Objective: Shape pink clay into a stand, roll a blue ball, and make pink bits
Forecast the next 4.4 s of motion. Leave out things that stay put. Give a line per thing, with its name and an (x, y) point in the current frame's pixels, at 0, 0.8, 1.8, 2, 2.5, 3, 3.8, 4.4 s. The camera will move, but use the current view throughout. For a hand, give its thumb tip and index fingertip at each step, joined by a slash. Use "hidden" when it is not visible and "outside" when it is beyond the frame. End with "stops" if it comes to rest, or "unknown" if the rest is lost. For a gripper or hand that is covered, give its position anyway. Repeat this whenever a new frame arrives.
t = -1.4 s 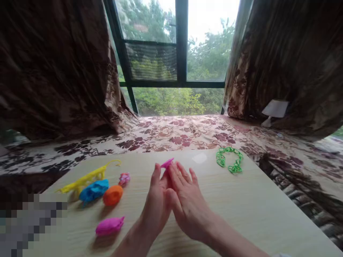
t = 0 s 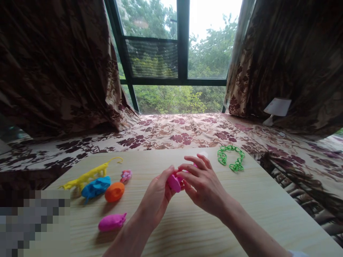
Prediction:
pink clay stand: (175, 183) (181, 172) (180, 167) (184, 168) (183, 174) (180, 180) (180, 184) (178, 183)
left hand: (173, 168)/(180, 170) (167, 167)/(187, 161) (168, 165)/(188, 159) (176, 167)/(188, 160) (179, 167)/(182, 160) (178, 177)/(181, 169) (178, 176)/(181, 163) (181, 180)/(185, 174)
right hand: (186, 181)/(177, 177) (183, 189)/(178, 165) (184, 188)/(180, 162) (188, 185)/(179, 162) (187, 174)/(181, 175) (181, 181)/(176, 184) (183, 180)/(182, 193) (180, 195)/(177, 193)

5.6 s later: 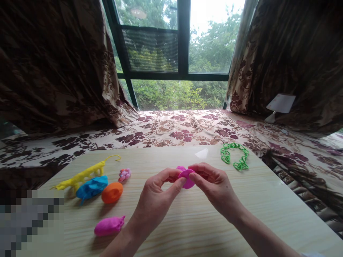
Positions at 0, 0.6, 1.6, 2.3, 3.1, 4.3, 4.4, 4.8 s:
pink clay stand: (186, 178) (185, 181) (185, 175) (189, 181) (189, 180) (186, 203) stops
left hand: (184, 182)/(187, 170) (185, 181)/(187, 175) (180, 176)/(180, 174) (185, 180)/(187, 173) (185, 182)/(187, 166) (189, 182)/(194, 183) stops
right hand: (191, 176)/(187, 171) (193, 176)/(184, 178) (195, 172)/(191, 172) (196, 172)/(190, 175) (195, 174)/(186, 172) stops

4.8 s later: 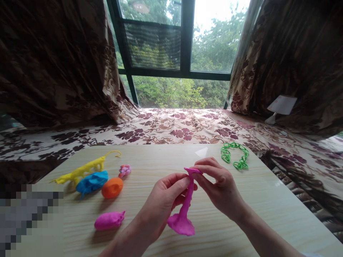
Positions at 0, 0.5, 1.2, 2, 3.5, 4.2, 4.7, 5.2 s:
pink clay stand: (188, 200) (187, 199) (187, 201) (189, 203) (184, 178) (184, 178) (187, 175) (190, 181)
left hand: (191, 177)/(195, 181) (187, 178)/(194, 181) (191, 179)/(196, 189) (190, 182)/(197, 181) (176, 170)/(178, 165) (168, 166)/(166, 156) (189, 181)/(191, 174) (178, 171)/(187, 176)
right hand: (195, 176)/(187, 169) (195, 176)/(188, 169) (195, 176)/(188, 171) (194, 178)/(189, 167) (205, 164)/(201, 152) (194, 186)/(190, 171) (198, 178)/(192, 173) (196, 180)/(190, 176)

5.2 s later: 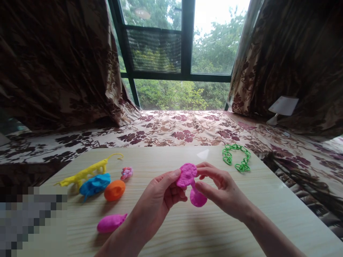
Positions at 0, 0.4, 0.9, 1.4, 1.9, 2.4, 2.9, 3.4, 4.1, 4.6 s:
pink clay stand: (192, 183) (195, 185) (199, 180) (199, 182) (187, 192) (187, 194) (183, 194) (185, 193) (186, 197) (189, 198)
left hand: (180, 173)/(189, 179) (184, 177)/(190, 167) (190, 180)/(196, 166) (193, 187)/(199, 168) (192, 178)/(194, 170) (190, 181)/(194, 177) (190, 181)/(194, 177) (190, 177)/(193, 174) (194, 181)/(195, 180) (190, 179)/(198, 180)
right hand: (198, 183)/(192, 179) (196, 182)/(190, 181) (197, 180)/(192, 175) (196, 179)/(192, 178) (198, 174)/(191, 175) (200, 174)/(195, 171) (200, 179)/(193, 169) (199, 181)/(192, 170) (199, 178)/(194, 171) (198, 178)/(193, 173)

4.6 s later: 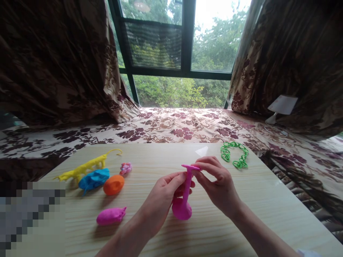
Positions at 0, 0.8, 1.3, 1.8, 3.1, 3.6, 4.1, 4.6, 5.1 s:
left hand: (187, 174)/(196, 175) (188, 174)/(194, 173) (189, 176)/(196, 175) (187, 176)/(196, 177) (191, 177)/(196, 174) (187, 176)/(195, 177) (190, 176)/(190, 170) (188, 174)/(193, 171) (191, 175)/(195, 177)

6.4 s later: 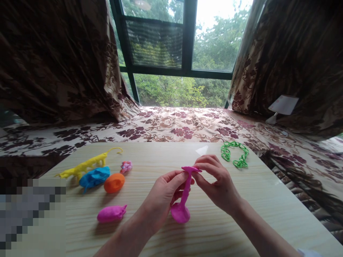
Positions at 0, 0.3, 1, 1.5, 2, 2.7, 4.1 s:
pink clay stand: (185, 193) (184, 193) (185, 194) (187, 195) (185, 171) (193, 164) (190, 179)
left hand: (187, 174)/(193, 173) (188, 176)/(191, 176) (189, 175)/(196, 177) (190, 176)/(196, 176) (189, 172)/(191, 161) (182, 168)/(188, 163) (187, 173)/(192, 169)
right hand: (195, 175)/(192, 172) (196, 174)/(193, 174) (195, 175)/(191, 172) (196, 174)/(192, 171) (208, 159)/(199, 155) (205, 161)/(198, 167) (195, 170)/(193, 178)

